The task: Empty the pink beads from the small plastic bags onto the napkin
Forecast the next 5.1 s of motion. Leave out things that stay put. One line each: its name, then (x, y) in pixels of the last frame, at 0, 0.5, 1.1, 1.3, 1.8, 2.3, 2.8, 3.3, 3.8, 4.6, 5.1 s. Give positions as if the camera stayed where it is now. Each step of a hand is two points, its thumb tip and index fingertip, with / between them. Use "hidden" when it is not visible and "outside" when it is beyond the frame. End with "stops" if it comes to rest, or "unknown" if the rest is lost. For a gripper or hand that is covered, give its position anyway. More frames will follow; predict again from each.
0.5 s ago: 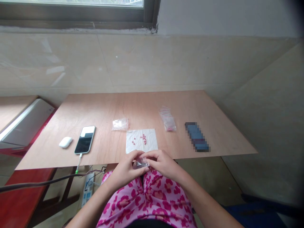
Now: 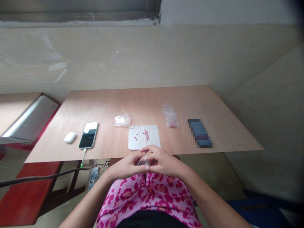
small clear plastic bag: (144, 161) (145, 164) (136, 134) (137, 134) (139, 132) (115, 110) (119, 122) (119, 122) (119, 122) hidden hidden
small clear plastic bag: hidden hidden hidden hidden hidden hidden (170, 117) (173, 118) (173, 119) (151, 140) (145, 141)
left hand: (151, 168)/(154, 165) (152, 172)/(154, 166) (139, 140)/(137, 132) (139, 139)/(138, 132) (141, 136)/(140, 129) (117, 112)/(118, 106) (113, 114)/(114, 108) (126, 154)/(129, 158) (125, 153)/(125, 157) (143, 141)/(146, 144) (138, 139)/(140, 139)
right hand: (145, 169)/(139, 166) (146, 172)/(138, 169) (155, 122)/(148, 122) (154, 124)/(147, 122) (153, 124)/(147, 122) (154, 124)/(146, 123) (176, 113)/(174, 111) (177, 120)/(177, 115) (178, 119)/(176, 117) (155, 140)/(156, 132) (153, 141)/(152, 144)

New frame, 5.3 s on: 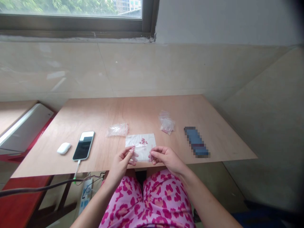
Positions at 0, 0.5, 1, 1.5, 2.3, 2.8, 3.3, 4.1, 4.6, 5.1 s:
small clear plastic bag: (142, 153) (142, 164) (143, 167) (144, 168) (139, 167) (138, 166) (136, 165) (138, 164) (126, 151) (131, 145)
left hand: (135, 150)/(135, 147) (146, 163)/(142, 170) (142, 162)/(141, 171) (151, 176)/(146, 153) (146, 171)/(147, 154) (144, 171)/(141, 152) (143, 168)/(143, 156) (145, 171)/(143, 156) (134, 155)/(131, 144) (135, 151)/(135, 141)
right hand: (151, 153)/(150, 156) (141, 170)/(143, 172) (142, 164)/(145, 168) (144, 164)/(145, 163) (143, 171)/(139, 169) (141, 173)/(139, 172) (144, 169)/(139, 169) (142, 176)/(139, 173) (153, 152)/(149, 151) (150, 134)/(144, 135)

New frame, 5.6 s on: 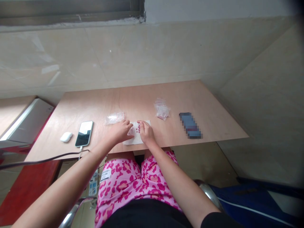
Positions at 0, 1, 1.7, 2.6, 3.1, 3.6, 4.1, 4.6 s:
small clear plastic bag: (132, 130) (129, 130) (119, 128) (121, 135) (119, 135) (123, 130) (128, 129) (123, 125)
left hand: (132, 135)/(132, 129) (130, 133)/(132, 127) (116, 122)/(122, 121) (116, 125)/(128, 129) (122, 131)/(129, 134) (127, 134)/(126, 128) (130, 135)/(129, 127) (127, 129)/(125, 121)
right hand: (142, 123)/(136, 123) (141, 123)/(136, 124) (141, 123)/(136, 125) (131, 126)/(130, 122) (121, 131)/(122, 134) (144, 117)/(139, 117) (144, 121)/(138, 120) (146, 119)/(141, 118)

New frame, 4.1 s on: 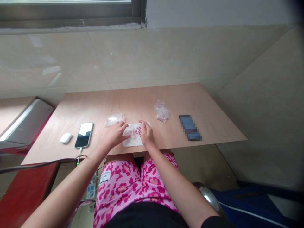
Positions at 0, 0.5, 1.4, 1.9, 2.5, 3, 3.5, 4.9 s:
small clear plastic bag: (129, 130) (124, 126) (114, 120) (108, 121) (108, 121) (108, 121) hidden hidden
small clear plastic bag: hidden hidden hidden hidden (161, 111) (163, 112) (154, 117) (133, 150)
left hand: (131, 137)/(129, 129) (127, 130)/(125, 123) (118, 127)/(112, 114) (110, 129)/(101, 118) (114, 141)/(113, 134) (116, 143)/(119, 141) (123, 145)/(125, 144) (133, 151)/(130, 156)
right hand: (144, 123)/(139, 122) (146, 121)/(141, 120) (134, 125)/(131, 124) (134, 126)/(131, 125) (147, 120)/(144, 119) (168, 111)/(166, 112) (153, 120)/(154, 119) (136, 150)/(138, 154)

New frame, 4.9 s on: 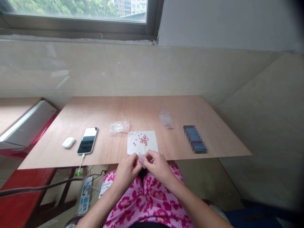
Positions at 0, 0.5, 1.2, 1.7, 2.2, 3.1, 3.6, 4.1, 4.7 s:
small clear plastic bag: (142, 160) (140, 165) (140, 165) (140, 164) (141, 169) (140, 167) (134, 150) (134, 140) (138, 136)
left hand: (140, 161)/(137, 167) (144, 170)/(144, 151) (137, 167)/(143, 150) (140, 164)/(145, 163) (142, 172)/(145, 166) (147, 172)/(146, 167) (138, 150)/(134, 144) (134, 145)/(134, 139) (136, 142)/(137, 135)
right hand: (143, 160)/(145, 164) (144, 161)/(142, 162) (149, 166)/(140, 166) (145, 169)/(138, 167) (146, 175)/(137, 175) (144, 174)/(140, 173) (158, 130)/(154, 133) (150, 129)/(145, 130) (149, 129)/(144, 130)

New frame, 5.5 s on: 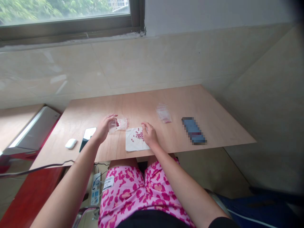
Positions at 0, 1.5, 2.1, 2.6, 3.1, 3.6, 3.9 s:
small clear plastic bag: (113, 124) (133, 132) (117, 122) (120, 124) (113, 126) stops
small clear plastic bag: hidden hidden hidden (165, 115) (162, 114) (158, 119) (136, 146)
left hand: (114, 117)/(118, 116) (131, 131)/(136, 129) (120, 123)/(119, 117) (122, 124)/(116, 116) (139, 157)/(142, 153) (139, 155)/(142, 166) (134, 150)/(134, 159)
right hand: (144, 125)/(141, 125) (144, 125)/(140, 126) (144, 125)/(141, 127) (143, 125)/(140, 127) (167, 115)/(161, 109) (160, 121)/(161, 121) (141, 145)/(140, 148)

